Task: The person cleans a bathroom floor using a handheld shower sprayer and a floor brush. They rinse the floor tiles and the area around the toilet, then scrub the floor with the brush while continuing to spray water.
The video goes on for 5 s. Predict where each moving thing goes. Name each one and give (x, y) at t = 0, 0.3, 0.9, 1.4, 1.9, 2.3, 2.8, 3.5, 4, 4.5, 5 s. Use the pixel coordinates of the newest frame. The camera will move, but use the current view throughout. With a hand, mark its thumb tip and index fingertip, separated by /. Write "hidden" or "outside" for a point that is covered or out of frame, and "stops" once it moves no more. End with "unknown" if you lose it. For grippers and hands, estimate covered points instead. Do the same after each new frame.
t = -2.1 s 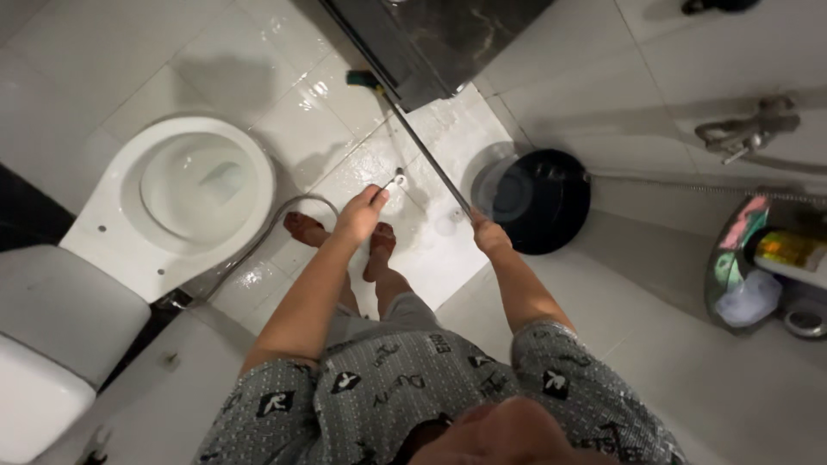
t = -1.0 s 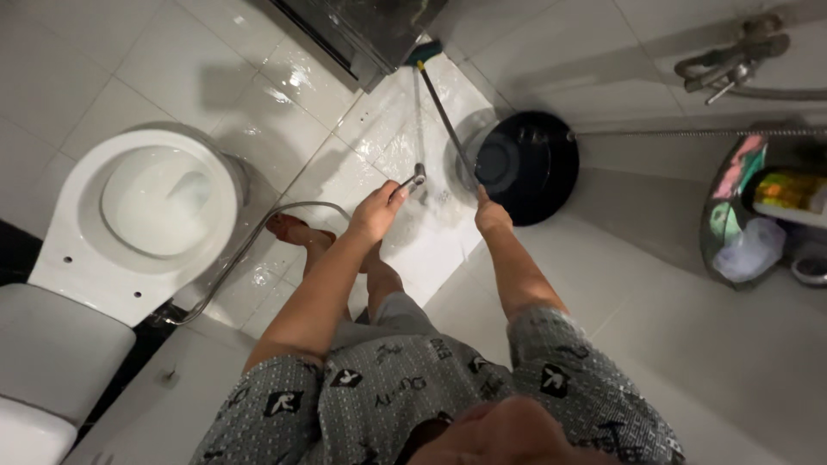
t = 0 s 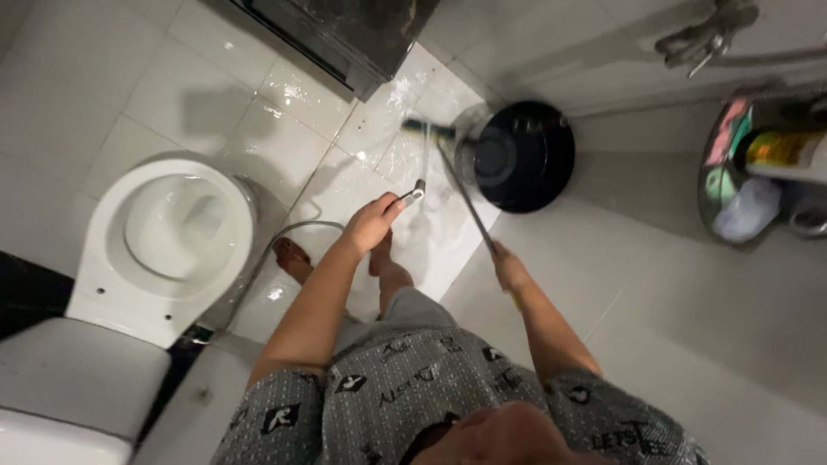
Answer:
metal handheld sprayer with hose: (411, 196) (376, 204) (339, 214) (332, 214) (321, 226) (335, 222) (322, 208) (223, 192) (227, 157) (224, 165) (205, 192)
long-handled green floor brush: (467, 196) (449, 172) (425, 144) (433, 206) (434, 260) (419, 196) (412, 239) (353, 190) (320, 143) (217, 65) (299, 140)
left hand: (402, 203)/(397, 207) (364, 215)/(360, 217) (324, 220)/(324, 219) (319, 221)/(317, 223) (309, 232)/(307, 238) (322, 231)/(319, 234) (309, 220)/(307, 228) (218, 205)/(228, 210) (223, 171)/(232, 178) (225, 172)/(237, 180) (209, 203)/(226, 210)
right hand: (492, 246)/(491, 238) (449, 213)/(441, 218) (423, 190)/(428, 182) (444, 278)/(446, 260) (460, 327)/(460, 312) (432, 260)/(433, 257) (435, 326)/(438, 308) (422, 270)/(415, 253) (396, 201)/(385, 183) (311, 108)/(298, 93) (386, 152)/(372, 138)

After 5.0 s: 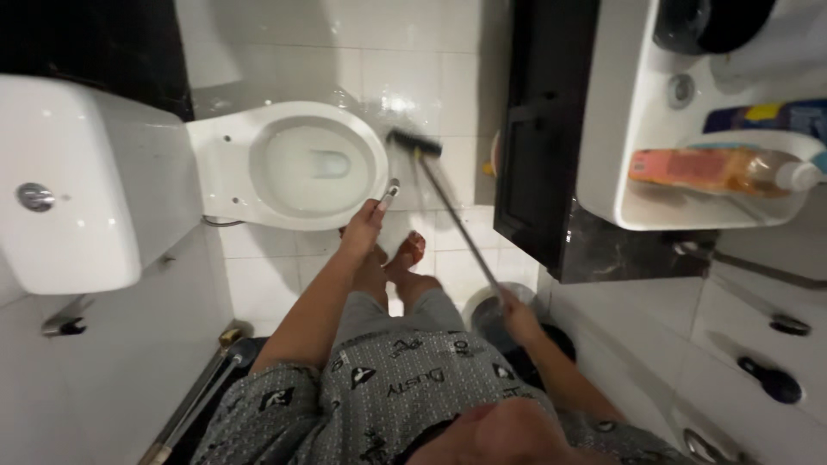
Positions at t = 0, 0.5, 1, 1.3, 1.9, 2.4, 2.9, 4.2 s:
metal handheld sprayer with hose: (388, 196) (396, 200) (392, 233) (374, 240) (365, 301) (369, 299) (308, 346) (252, 341)
long-handled green floor brush: (457, 223) (370, 69) (462, 206) (460, 174) (471, 239) (453, 267) (368, 286) (257, 292)
left hand: (384, 208)/(382, 216) (392, 212)/(391, 216) (391, 241)/(385, 239) (374, 255)/(367, 255) (364, 313)/(362, 308) (365, 311)/(362, 303) (305, 359)/(305, 349) (253, 357)/(250, 343)
right hand: (497, 295)/(497, 276) (416, 110)/(426, 119) (516, 239)/(513, 235) (519, 220)/(511, 203) (519, 274)/(512, 253) (496, 302)/(491, 282) (424, 305)/(415, 287) (370, 305)/(354, 286)

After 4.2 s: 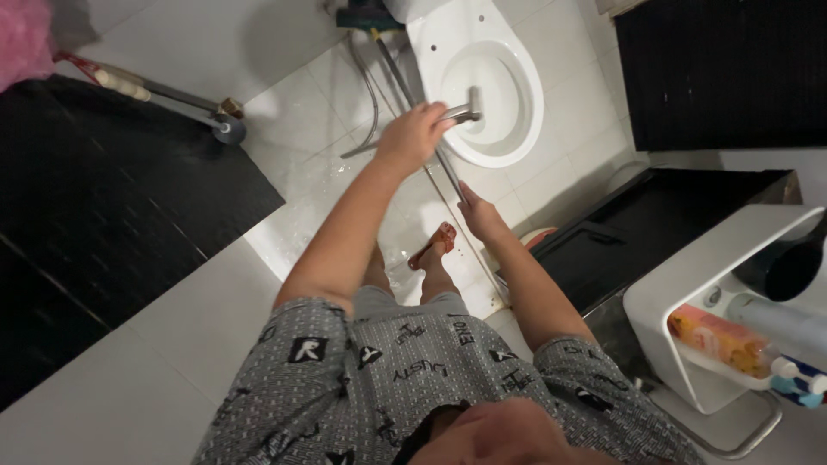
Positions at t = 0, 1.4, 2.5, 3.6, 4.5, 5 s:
metal handheld sprayer with hose: (461, 112) (420, 145) (377, 154) (316, 186) (334, 166) (333, 171)
long-handled green floor brush: (411, 102) (441, 192) (409, 100) (422, 163) (483, 192) (507, 206)
left hand: (451, 121)/(443, 113) (415, 148)/(408, 144) (371, 162)/(366, 166) (308, 196)/(329, 202) (340, 179)/(346, 176) (337, 187)/(344, 185)
right hand: (461, 205)/(463, 182) (469, 252)/(469, 235) (436, 166)/(436, 143) (493, 238)/(485, 215) (576, 262)/(562, 233) (590, 270)/(571, 247)

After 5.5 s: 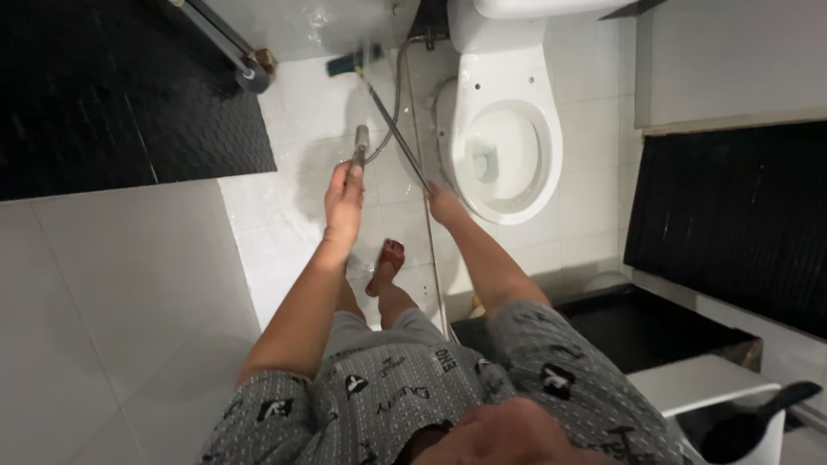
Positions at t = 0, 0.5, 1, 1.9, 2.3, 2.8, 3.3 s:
metal handheld sprayer with hose: (359, 150) (390, 154) (414, 143) (323, 159) (291, 169) (261, 187) (267, 189)
long-handled green floor brush: (394, 130) (416, 186) (416, 182) (385, 129) (360, 169) (348, 198) (331, 169)
left hand: (358, 170)/(363, 166) (388, 168)/(388, 156) (410, 154)/(408, 151) (324, 173)/(324, 168) (291, 189)/(288, 181) (262, 207)/(265, 200) (271, 208)/(274, 202)
right hand: (427, 195)/(427, 180) (445, 237)/(446, 229) (441, 239)/(441, 226) (407, 191)/(407, 178) (402, 224)/(400, 209) (394, 246)/(392, 233) (377, 227)/(372, 208)

